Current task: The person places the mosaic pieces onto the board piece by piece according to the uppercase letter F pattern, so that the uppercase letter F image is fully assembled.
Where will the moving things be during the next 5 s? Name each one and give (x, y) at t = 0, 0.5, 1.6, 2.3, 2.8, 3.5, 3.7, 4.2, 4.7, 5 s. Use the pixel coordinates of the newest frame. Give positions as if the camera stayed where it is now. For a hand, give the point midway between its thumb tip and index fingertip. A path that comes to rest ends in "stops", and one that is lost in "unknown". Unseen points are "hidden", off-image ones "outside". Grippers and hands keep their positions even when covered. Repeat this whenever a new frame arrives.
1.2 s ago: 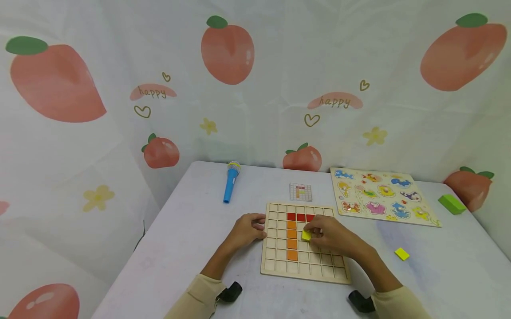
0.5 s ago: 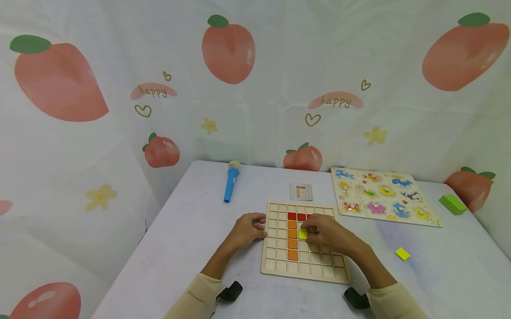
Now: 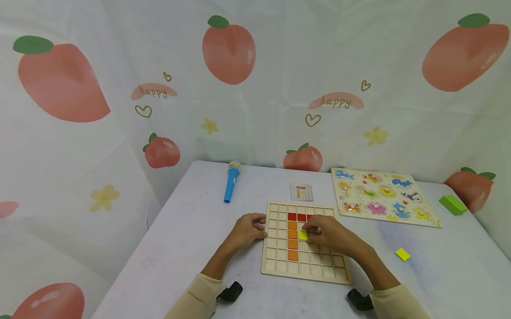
yellow square mosaic tile: (403, 254) (403, 254) (403, 254) (403, 254) (406, 255) (402, 254) (396, 253) (372, 245) (346, 239) (334, 238)
right hand: (303, 238) (318, 236) (365, 243) (395, 249) (401, 255) (401, 258) (395, 255) (371, 248) (344, 242) (331, 241)

